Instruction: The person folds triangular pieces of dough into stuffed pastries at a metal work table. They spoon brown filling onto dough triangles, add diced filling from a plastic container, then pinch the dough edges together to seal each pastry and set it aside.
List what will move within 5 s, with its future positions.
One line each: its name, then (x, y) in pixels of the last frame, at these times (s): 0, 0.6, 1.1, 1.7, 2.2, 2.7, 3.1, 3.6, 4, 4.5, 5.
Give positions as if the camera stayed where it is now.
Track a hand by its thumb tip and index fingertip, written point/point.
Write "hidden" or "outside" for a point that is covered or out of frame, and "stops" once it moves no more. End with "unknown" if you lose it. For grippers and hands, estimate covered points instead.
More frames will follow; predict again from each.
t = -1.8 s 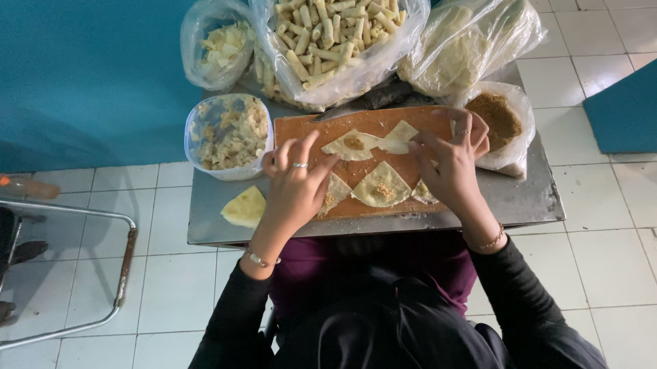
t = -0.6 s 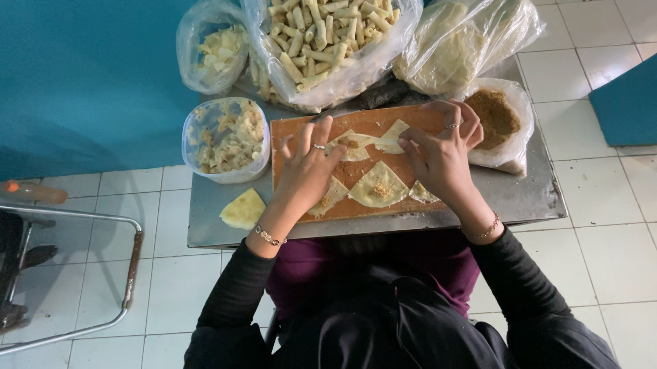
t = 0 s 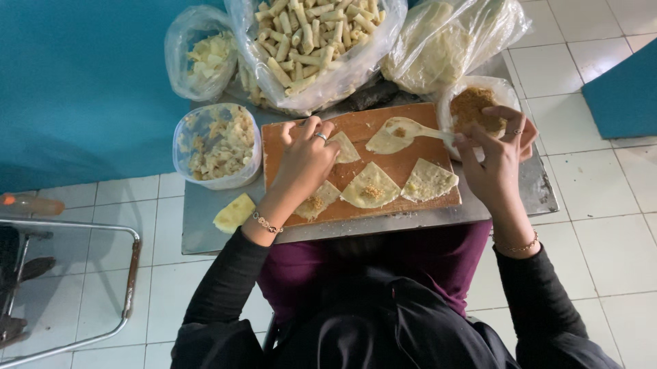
white plastic spoon: (423, 131) (483, 127) (487, 141) (465, 169) (449, 176) (450, 176) (456, 175) (454, 176) (449, 161) (413, 134) (408, 129)
left hand: (335, 151)/(333, 152) (346, 148)/(339, 149) (369, 155)/(359, 153) (397, 196)/(406, 184) (403, 193)/(421, 181) (407, 195)/(421, 186) (400, 200)/(419, 189) (406, 197)/(418, 188) (394, 185)/(408, 174) (352, 157)/(374, 140) (355, 154)/(372, 135)
right hand: (457, 142)/(460, 140) (504, 149)/(502, 153) (518, 152)/(517, 157) (504, 175)/(502, 177) (485, 178)/(484, 178) (485, 181)/(485, 178) (494, 178)/(491, 172) (492, 180)/(490, 174) (482, 164)/(488, 162) (442, 133)/(448, 133) (440, 128)/(445, 127)

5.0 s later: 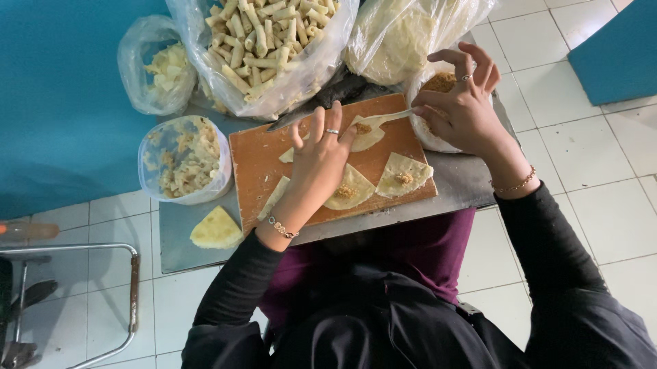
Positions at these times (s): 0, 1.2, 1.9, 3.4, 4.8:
white plastic spoon: (385, 119) (418, 105) (442, 121) stops
left hand: (335, 150)/(350, 129) (347, 130)/(351, 129) (332, 193)/(321, 192) (349, 181)/(351, 177) (355, 215)/(350, 192)
right hand: (417, 114)/(422, 113) (450, 103)/(457, 107) (386, 188)/(395, 175) (368, 188)/(369, 158) (367, 203)/(367, 157)

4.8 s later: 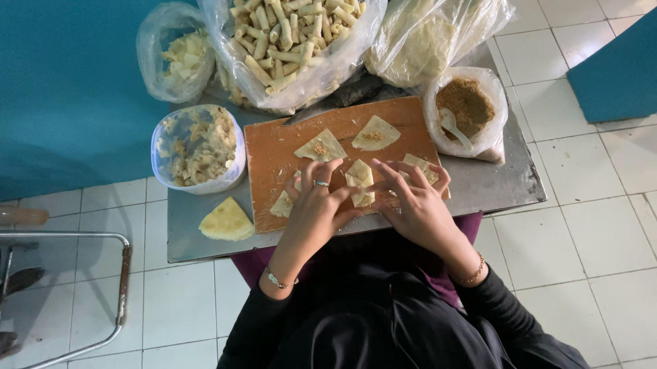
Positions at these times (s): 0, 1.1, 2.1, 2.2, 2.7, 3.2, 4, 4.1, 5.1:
triangular dough wrapper: (360, 182) (361, 173) (359, 174) (359, 174) (359, 173) (357, 171) (358, 168) (358, 166) (336, 165)
left hand: (360, 216)/(357, 193) (361, 191)/(351, 187) (360, 191)/(354, 187) (357, 190)/(351, 187) (355, 192)/(357, 185) (347, 188)/(345, 186) (350, 173)/(345, 166) (348, 171)/(343, 164) (272, 193)/(276, 173)
right hand: (374, 205)/(378, 159) (369, 188)/(369, 180) (365, 192)/(364, 183) (365, 191)/(362, 182) (366, 197)/(362, 184) (362, 186)/(364, 179) (370, 186)/(358, 169) (372, 184)/(359, 165) (350, 169)/(351, 153)

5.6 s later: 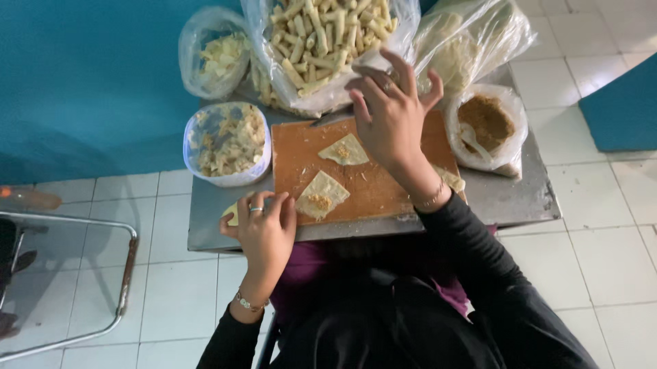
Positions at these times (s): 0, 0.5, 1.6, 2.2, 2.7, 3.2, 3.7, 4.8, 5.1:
triangular dough wrapper: (321, 196) (322, 196) (321, 190) (321, 190) (320, 185) (319, 183) (320, 181) stops
left hand: (289, 202)/(285, 198) (302, 210)/(296, 208) (314, 205)/(318, 190) (319, 226)/(319, 202) (313, 199)/(311, 191) (317, 212)/(310, 201) (316, 204)/(312, 197) (317, 192)/(316, 187) (313, 199)/(307, 193)
right hand: (354, 92)/(354, 88) (343, 206)/(352, 192) (342, 205)/(333, 178) (330, 217)/(336, 176) (333, 202)/(331, 186) (336, 207)/(327, 199) (328, 211)/(330, 197) (322, 198)/(324, 189) (326, 195)/(324, 187)

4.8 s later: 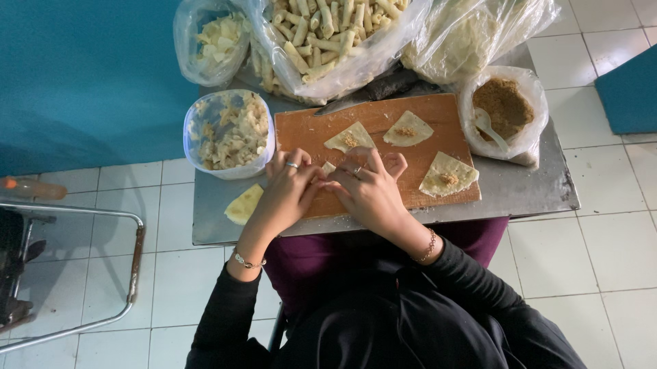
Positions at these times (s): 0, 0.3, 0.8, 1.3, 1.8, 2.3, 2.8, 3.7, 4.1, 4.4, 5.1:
triangular dough wrapper: (327, 171) (327, 171) (327, 170) (331, 167) (326, 161) (318, 154) hidden hidden hidden hidden hidden
left hand: (323, 183)/(321, 177) (319, 189)/(313, 184) (320, 183)/(321, 172) (314, 177)/(319, 164) (314, 174)/(318, 161) (283, 162)/(283, 135) (333, 171)/(334, 153) (419, 193)/(409, 184) (425, 185)/(422, 184) (446, 177)/(447, 172) (426, 197)/(434, 186)
right hand: (328, 189)/(330, 179) (332, 186)/(330, 177) (331, 183)/(330, 177) (342, 179)/(329, 167) (340, 174)/(329, 158) (326, 163)/(323, 146) (325, 53)/outside (461, 178)/(470, 168) (458, 176)/(467, 175) (456, 179)/(461, 170) (450, 188)/(443, 175)

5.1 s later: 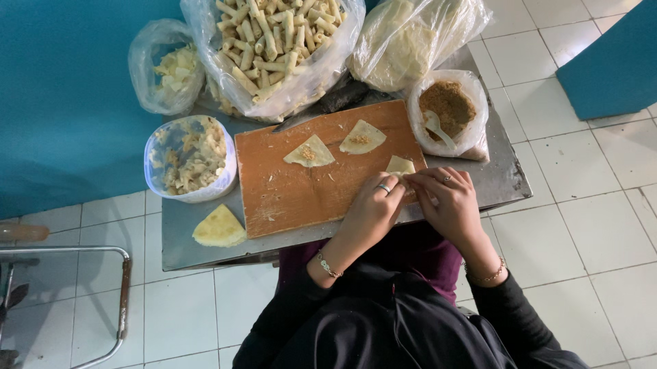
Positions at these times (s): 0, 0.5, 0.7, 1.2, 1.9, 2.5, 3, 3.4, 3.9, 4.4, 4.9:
triangular dough wrapper: (401, 170) (402, 170) (402, 169) (401, 166) (401, 167) (398, 166) (398, 163) (396, 161) (393, 160) (386, 155) hidden
left hand: (397, 198)/(403, 187) (401, 191)/(400, 183) (401, 186)/(399, 179) (400, 179)/(400, 171) (409, 180)/(398, 176) (400, 181)/(397, 175) (390, 180)/(393, 173) (394, 173)/(388, 166) (377, 178)/(383, 156) (336, 181)/(333, 166) (305, 177)/(301, 167)
right hand: (419, 187)/(410, 175) (415, 196)/(417, 170) (418, 181)/(418, 169) (413, 179)/(409, 168) (413, 184)/(412, 171) (411, 177)/(408, 168) (406, 175)/(404, 167) (410, 177)/(403, 166) (409, 175)/(392, 152) (398, 161)/(389, 150) (406, 67)/(435, 60)

